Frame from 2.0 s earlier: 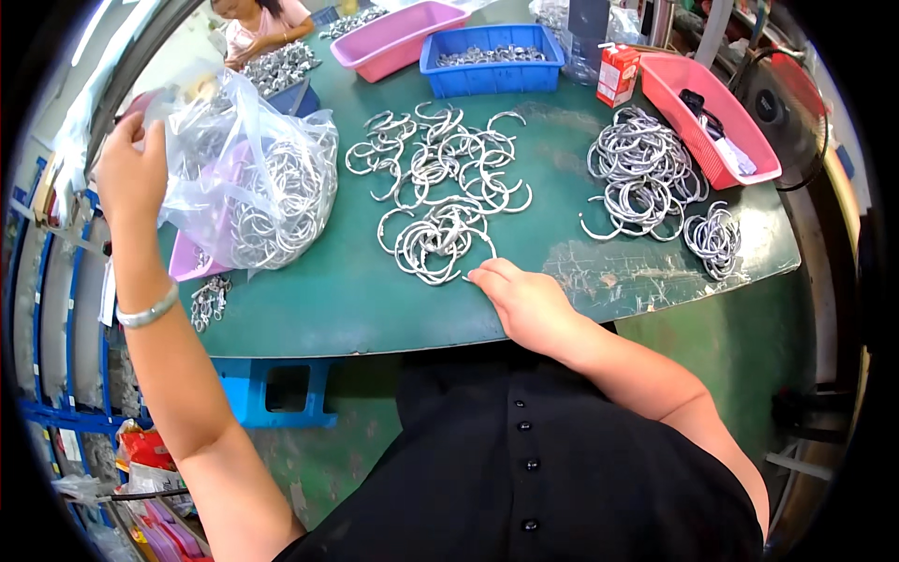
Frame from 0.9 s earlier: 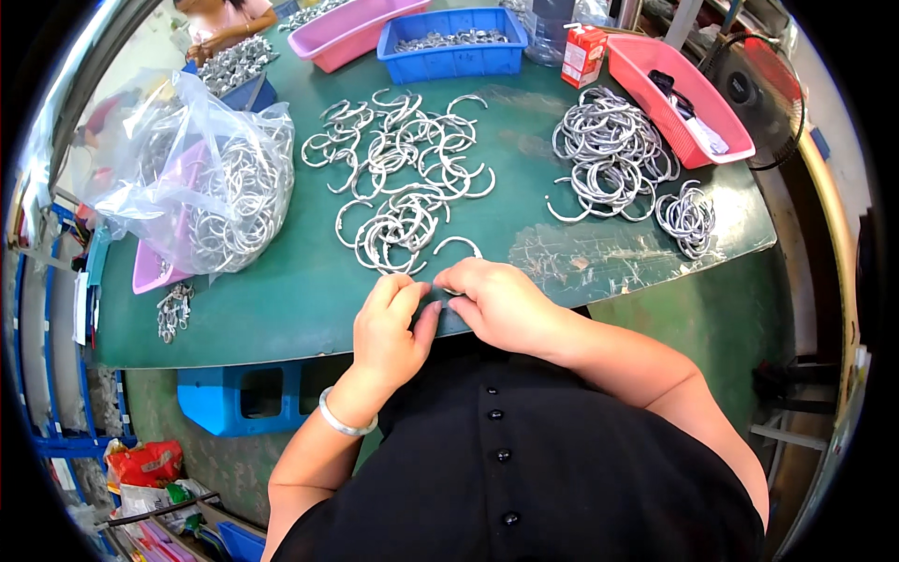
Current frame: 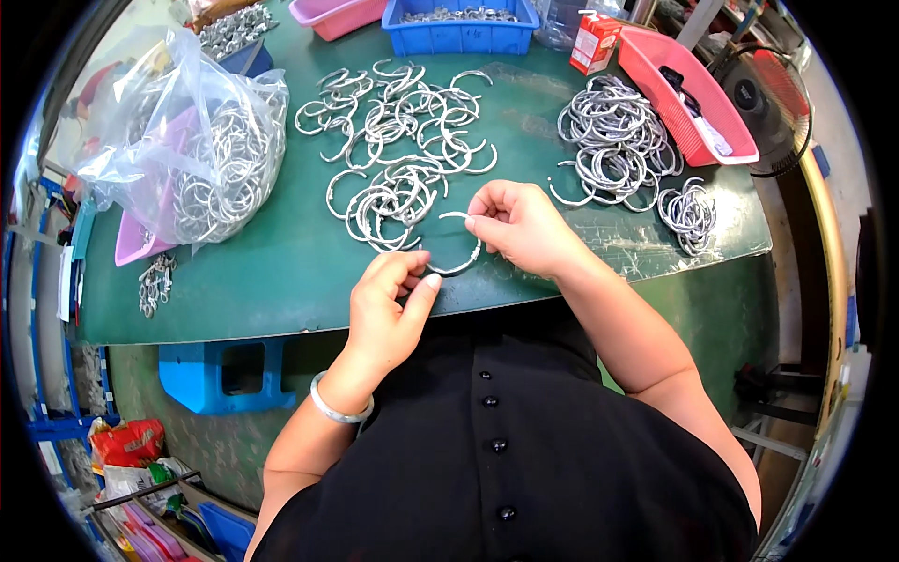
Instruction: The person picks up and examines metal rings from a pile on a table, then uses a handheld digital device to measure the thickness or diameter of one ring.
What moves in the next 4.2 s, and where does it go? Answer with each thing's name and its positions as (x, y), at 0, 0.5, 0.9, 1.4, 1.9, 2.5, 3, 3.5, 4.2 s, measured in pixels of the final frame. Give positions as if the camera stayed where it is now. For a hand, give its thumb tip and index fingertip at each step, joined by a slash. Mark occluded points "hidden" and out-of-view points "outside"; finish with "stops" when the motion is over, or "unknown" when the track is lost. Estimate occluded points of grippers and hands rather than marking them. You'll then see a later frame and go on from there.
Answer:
silver hinged open ring: (451, 244) (442, 246) (439, 248) (437, 250) (439, 249) (442, 250) (436, 262) (421, 275) (434, 267)
left hand: (431, 282)/(427, 262) (412, 258)/(429, 260) (402, 254)/(422, 256) (399, 252)/(418, 259) (407, 256)/(423, 259) (401, 251)/(418, 246) (402, 261)/(411, 238) stops
right hand: (469, 221)/(474, 220) (479, 230)/(479, 230) (482, 238)/(476, 238) (476, 248)/(471, 239) (472, 253)/(472, 239) (475, 252)/(476, 238) (478, 271)/(481, 263) (459, 298)/(459, 289) (479, 286)/(485, 277)

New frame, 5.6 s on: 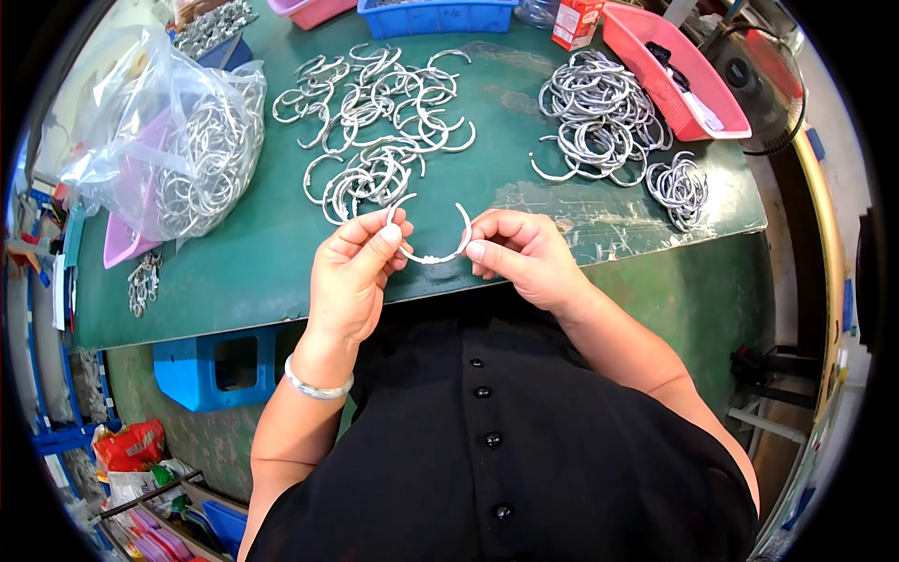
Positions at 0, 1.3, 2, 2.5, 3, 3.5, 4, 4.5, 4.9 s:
silver hinged open ring: (430, 232) (434, 250) (455, 234) (691, 185) (683, 186) (681, 183) hidden hidden hidden
left hand: (392, 229)/(398, 212) (409, 235)/(425, 227) stops
right hand: (472, 246)/(468, 247) (452, 277)/(455, 277) (490, 243)/(487, 248) (705, 185)/(702, 191) (697, 192)/(693, 196) (711, 181)/(710, 192) (538, 170)/(541, 160) (408, 192)/(413, 178) (414, 169)/(423, 143)

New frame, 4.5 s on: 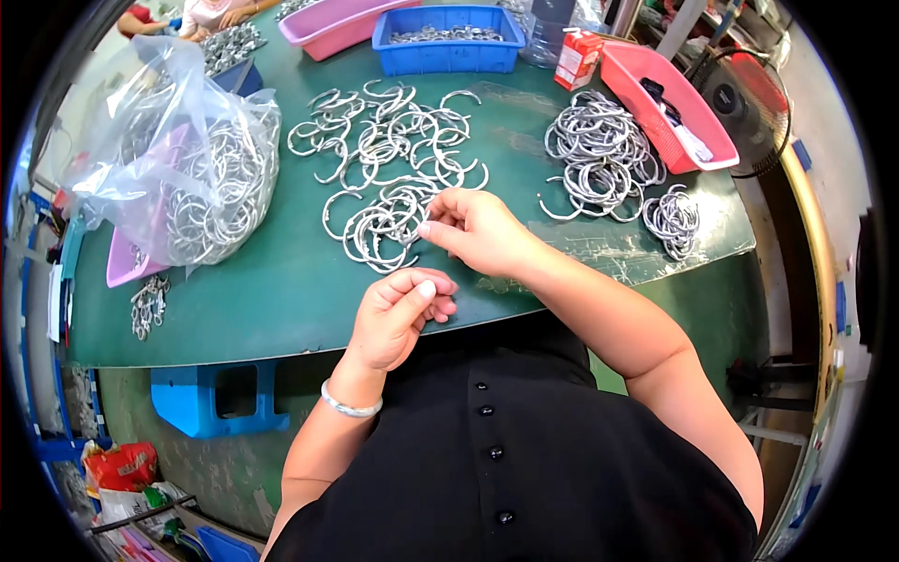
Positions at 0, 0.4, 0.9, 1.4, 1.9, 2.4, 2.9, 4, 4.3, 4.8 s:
silver hinged open ring: (412, 214) (422, 203) (421, 183) (433, 187) (443, 199) (443, 246) (442, 248) (446, 272) (447, 271) (424, 270)
left hand: (426, 282)/(443, 284) (429, 284)/(444, 281) (428, 281)/(444, 267) (422, 269)/(430, 251) (405, 265)/(419, 251) (406, 268)/(422, 257) (401, 261)/(418, 260) (422, 285)/(415, 262) (419, 287)/(413, 264) (416, 276)/(426, 260)
right hand: (426, 230)/(430, 217) (432, 208)/(438, 183) (439, 172)/(441, 145) (451, 164)/(437, 143) (465, 179)/(449, 165) (481, 232)/(465, 209) (481, 241)/(467, 222) (487, 270)/(486, 261) (484, 270)/(487, 258) (465, 281)/(462, 268)

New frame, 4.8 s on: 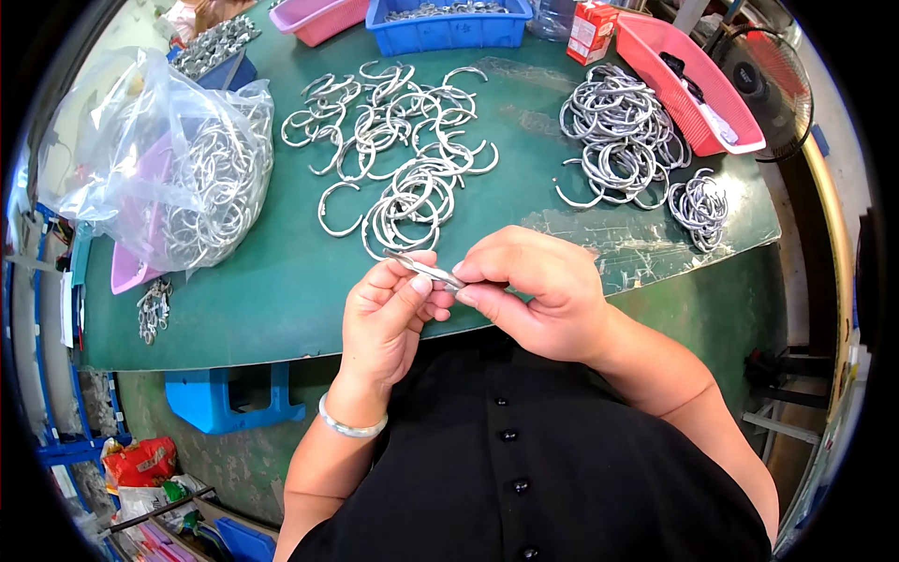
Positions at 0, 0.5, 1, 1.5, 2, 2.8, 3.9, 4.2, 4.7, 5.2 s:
silver hinged open ring: (426, 271) (430, 266) (475, 266) (467, 251) (441, 254) (391, 287) (138, 175) hidden hidden hidden
silver hinged open ring: hidden hidden hidden hidden hidden hidden hidden (333, 220) (352, 210) (363, 219)
left hand: (419, 276)/(429, 257) (425, 281)/(435, 261) (453, 302)/(449, 285) (454, 293)/(445, 278) (407, 257)/(426, 263) (405, 261)/(423, 257) (125, 143)/(152, 126) (52, 127)/(51, 119) (364, 218)/(363, 196) (363, 207)/(359, 211)
right hand: (471, 286)/(466, 273) (480, 276)/(474, 258) (491, 253)/(480, 245) (485, 255)/(474, 258) (486, 254)/(476, 262) (486, 275)/(473, 267) (498, 273)/(485, 263) (488, 279)/(475, 268) (489, 278)/(477, 267) unknown

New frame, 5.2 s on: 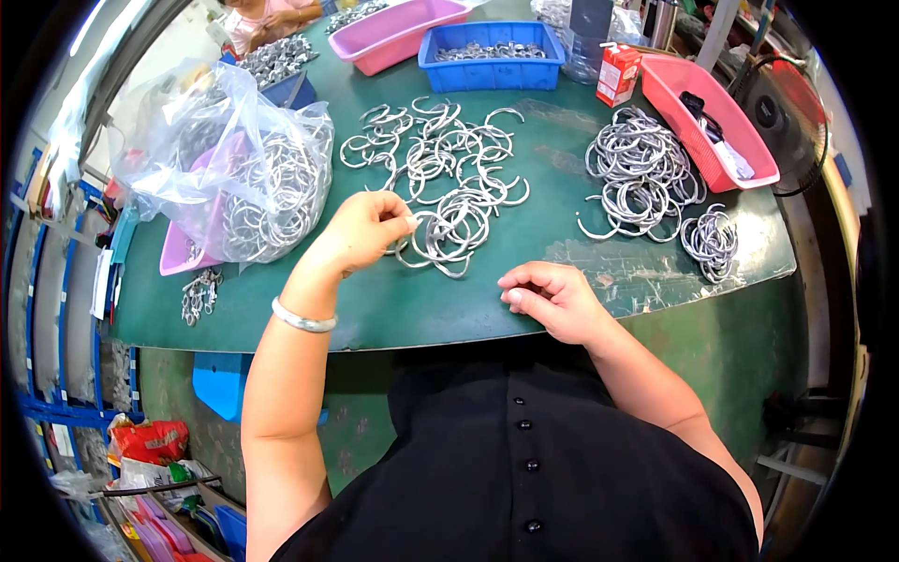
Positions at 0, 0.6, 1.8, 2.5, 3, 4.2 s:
silver hinged open ring: (410, 236) (410, 224) (483, 274) (480, 278) (475, 282) (488, 294)
left hand: (411, 226)/(407, 229) (396, 205)/(396, 214) (467, 286)/(472, 285) (460, 294)/(466, 271) (461, 298)/(464, 273) (465, 309)/(468, 281)

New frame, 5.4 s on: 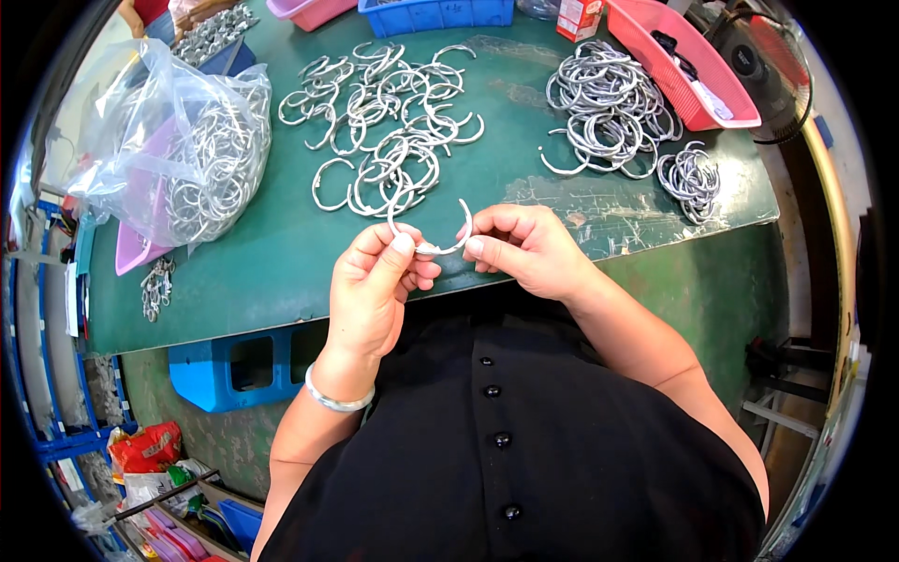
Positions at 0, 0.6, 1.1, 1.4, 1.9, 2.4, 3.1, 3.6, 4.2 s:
silver hinged open ring: (430, 225) (383, 265) (329, 274) (97, 216) hidden hidden hidden hidden hidden
silver hinged open ring: hidden hidden hidden hidden (402, 161) (388, 141) (423, 185) (416, 215) (421, 222)
left hand: (400, 235)/(415, 237) (398, 238)/(411, 229) (341, 245)/(357, 236) (97, 195)/(101, 169) (88, 130)/(83, 120) (296, 226)/(297, 211) (388, 221)/(404, 211) (373, 232)/(389, 236) (372, 233)/(390, 238)
right hand: (471, 245)/(462, 242) (471, 251)/(461, 245) (472, 247)/(464, 242) (452, 231)/(442, 214) (419, 169)/(407, 163) (425, 136)/(417, 129) (444, 224)/(423, 211) (463, 215)/(439, 206) (457, 223)/(447, 227)

